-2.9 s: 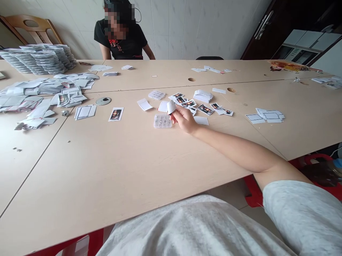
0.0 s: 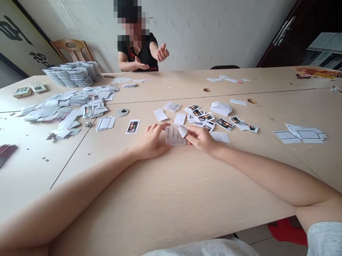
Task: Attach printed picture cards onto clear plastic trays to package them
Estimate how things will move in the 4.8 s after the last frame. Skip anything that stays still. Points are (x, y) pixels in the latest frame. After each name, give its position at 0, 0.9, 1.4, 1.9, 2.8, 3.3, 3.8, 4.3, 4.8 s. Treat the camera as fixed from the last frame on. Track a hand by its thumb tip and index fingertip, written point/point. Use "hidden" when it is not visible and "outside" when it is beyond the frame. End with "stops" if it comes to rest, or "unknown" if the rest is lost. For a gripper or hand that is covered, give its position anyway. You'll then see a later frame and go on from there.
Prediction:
clear plastic compartment tray: (175, 136) (178, 146) stops
dark printed picture sticker: (183, 132) (180, 134) (178, 134) (177, 137) (175, 135) (176, 135) (177, 136) stops
left hand: (169, 146)/(169, 127) (178, 132)/(170, 140) (172, 134)/(169, 137) (173, 141)/(173, 143) (171, 135)/(167, 139) (171, 135)/(167, 140) (172, 136)/(167, 142) stops
right hand: (182, 135)/(186, 139) (181, 137)/(192, 142) (184, 134)/(193, 141) (181, 135)/(183, 138) (183, 135)/(190, 142) (184, 134)/(191, 143) (184, 135)/(193, 142) stops

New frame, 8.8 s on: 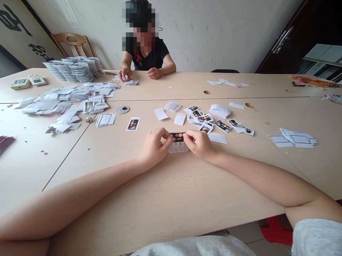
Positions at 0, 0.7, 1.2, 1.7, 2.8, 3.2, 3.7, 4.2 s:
dark printed picture sticker: (178, 137) (177, 136) (178, 134) (176, 144) (179, 132) (177, 132) (177, 132) (176, 141)
left hand: (171, 137)/(167, 142) (170, 135)/(166, 141) (171, 131)/(168, 136) (179, 139)/(169, 147) (175, 131)/(180, 138) (174, 131)/(177, 137) (173, 130)/(175, 138) (175, 135)/(172, 141)
right hand: (184, 136)/(193, 143) (184, 135)/(196, 143) (186, 133)/(199, 142) (180, 141)/(194, 148) (180, 136)/(175, 134) (183, 132)/(179, 137) (183, 134)/(183, 137) (178, 137)/(184, 145)

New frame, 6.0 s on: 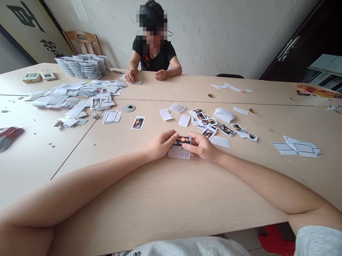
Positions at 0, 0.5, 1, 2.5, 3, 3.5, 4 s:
clear plastic compartment tray: (180, 148) (179, 141) (147, 89) hidden hidden hidden hidden
dark printed picture sticker: (182, 141) (181, 134) (149, 88) hidden hidden hidden hidden
clear plastic compartment tray: (177, 108) (177, 108) (177, 108) (174, 146) (178, 155) stops
dark printed picture sticker: hidden hidden hidden hidden hidden (205, 107) (176, 132)
left hand: (181, 135)/(174, 144) (179, 133)/(178, 138) (167, 131)/(169, 127) (162, 133)/(171, 131) (161, 133)/(171, 132) (169, 136)/(171, 131) (174, 141)/(174, 138)
right hand: (183, 147)/(184, 145) (184, 140)/(183, 139) (185, 139)/(181, 138) (184, 154)/(180, 152) (212, 120)/(213, 115) (211, 109)/(213, 107) (181, 136)/(183, 133)

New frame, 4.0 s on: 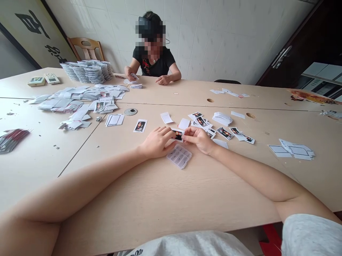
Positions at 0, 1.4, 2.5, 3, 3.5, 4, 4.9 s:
dark printed picture sticker: (177, 134) (176, 136) (177, 138) (172, 133) (168, 128) (167, 126) (166, 125)
white sticker backing paper: hidden hidden (178, 139) (179, 135) (180, 133) stops
left hand: (176, 143)/(175, 140) (174, 142)/(176, 141) (170, 141)/(171, 143) (168, 133)/(164, 136) (165, 126)/(163, 129) (161, 123)/(159, 125) (159, 123)/(158, 123)

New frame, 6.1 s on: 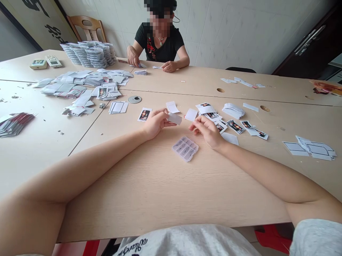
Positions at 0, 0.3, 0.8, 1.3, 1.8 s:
clear plastic compartment tray: (185, 149) (185, 149) (187, 149) (185, 132) (182, 134)
dark printed picture sticker: (174, 119) (185, 129) (194, 105) (197, 102) (199, 102)
left hand: (170, 116)/(166, 119) (181, 141)/(188, 134) (185, 151)/(192, 127) (182, 141)/(192, 126) (182, 140)/(185, 129)
right hand: (194, 122)/(194, 126) (190, 133)/(186, 132) (191, 128)/(193, 108) (192, 127)/(196, 107) (192, 127)/(198, 105)

